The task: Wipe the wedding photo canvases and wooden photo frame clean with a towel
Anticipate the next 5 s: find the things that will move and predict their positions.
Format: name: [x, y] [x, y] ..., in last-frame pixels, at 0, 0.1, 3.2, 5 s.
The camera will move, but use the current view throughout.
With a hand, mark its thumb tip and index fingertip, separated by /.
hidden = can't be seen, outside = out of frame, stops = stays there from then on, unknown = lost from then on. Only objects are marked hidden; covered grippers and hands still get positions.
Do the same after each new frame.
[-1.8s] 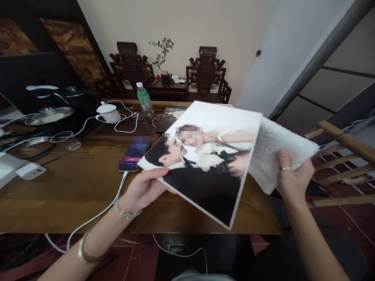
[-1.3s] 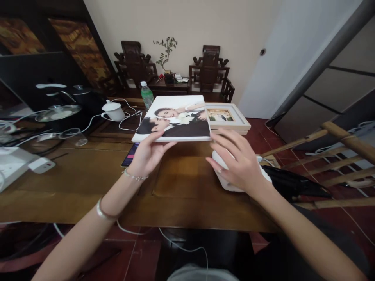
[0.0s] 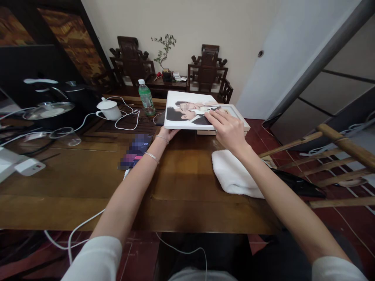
white wedding portrait canvas: [191, 110] [193, 109] [177, 120] [179, 120]
white towel: [236, 173] [236, 173] [236, 173] [310, 186]
right hand: [218, 123]/[204, 114] [220, 122]/[206, 113] [186, 136]/[184, 128] [320, 164]/[320, 163]

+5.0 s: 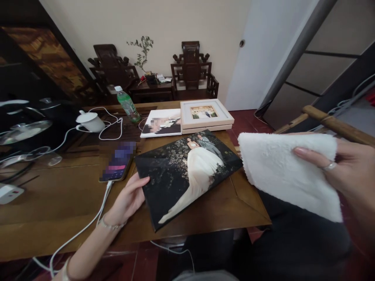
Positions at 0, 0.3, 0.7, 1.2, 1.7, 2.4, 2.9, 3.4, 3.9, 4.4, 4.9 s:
dark wedding photo canvas: [186, 173] [188, 169] [190, 164] [189, 159] [189, 160] [187, 154] stops
white towel: [291, 170] [300, 153] [246, 140] [222, 157] [221, 156] [220, 153] [215, 142] [221, 162] [212, 137] [223, 167] [203, 139]
right hand: [294, 147]/[297, 146] [290, 134]/[301, 129] [248, 157]/[242, 161] [225, 176]/[213, 176] [223, 175]/[214, 176] [222, 172]/[213, 174] [219, 156]/[206, 156] [226, 181]/[212, 184] [216, 150]/[204, 149] [227, 187]/[213, 190] [204, 151]/[192, 150]

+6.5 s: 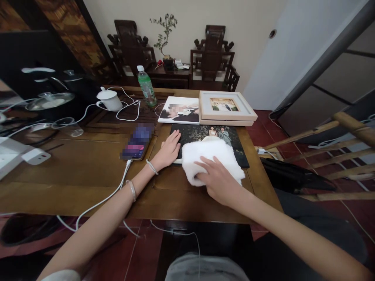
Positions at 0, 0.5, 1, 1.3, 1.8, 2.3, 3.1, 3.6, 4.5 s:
white towel: [211, 162] [204, 133] [211, 154] [199, 136] [216, 146] [192, 127] [243, 164] [229, 130] [216, 134]
left hand: [180, 143]/[183, 134] [179, 143]/[183, 134] [179, 143]/[183, 134] [174, 134]/[178, 126] [183, 145]/[186, 136] stops
right hand: [210, 179]/[193, 177] [199, 143]/[187, 138] [210, 169]/[194, 165] [194, 149]/[181, 145] [217, 159]/[201, 157] [186, 127]/[179, 127] [252, 182]/[235, 182] [234, 142]/[224, 142] [214, 148]/[200, 142]

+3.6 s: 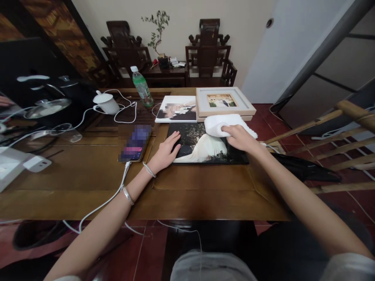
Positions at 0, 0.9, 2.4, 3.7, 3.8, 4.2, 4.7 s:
white towel: [227, 126] [214, 132] [213, 144] [184, 126] [183, 125] [231, 129] [234, 152]
right hand: [233, 138]/[223, 138] [212, 145]/[199, 141] [214, 160]/[198, 156] [179, 130]/[168, 127] [179, 130]/[168, 127] [231, 141]/[219, 138] [240, 171]/[224, 168]

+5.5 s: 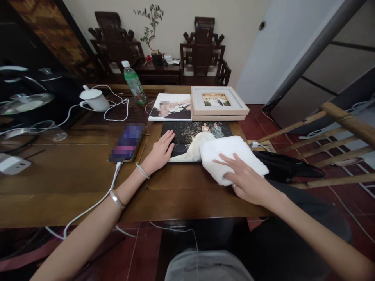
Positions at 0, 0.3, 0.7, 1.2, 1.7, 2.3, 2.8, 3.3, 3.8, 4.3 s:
white towel: [231, 159] [218, 131] [213, 158] [200, 129] [212, 158] [189, 151] [210, 138] [186, 125] [234, 146] [223, 132]
left hand: [174, 144]/[177, 135] [174, 143]/[178, 134] [175, 143]/[177, 135] [174, 143]/[178, 135] [174, 144]/[178, 135] [169, 137]/[172, 125] [176, 147]/[179, 136] stops
right hand: [239, 183]/[222, 183] [219, 147]/[205, 143] [211, 178]/[199, 177] [197, 145]/[184, 141] [212, 179]/[199, 179] [183, 171]/[178, 172] [207, 150]/[194, 147] [181, 128]/[171, 129] [240, 162]/[225, 160] [235, 143]/[229, 145]

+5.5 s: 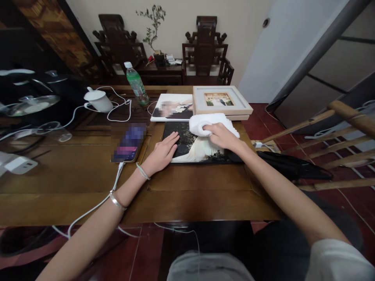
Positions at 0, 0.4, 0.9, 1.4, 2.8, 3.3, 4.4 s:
white towel: [212, 126] [216, 160] [203, 128] [213, 160] [190, 125] [223, 126] [228, 141]
right hand: [214, 137]/[204, 138] [221, 181]/[203, 177] [199, 136]/[187, 135] [215, 178]/[196, 175] [190, 129]/[178, 127] [223, 136]/[212, 136] [229, 158]/[218, 156]

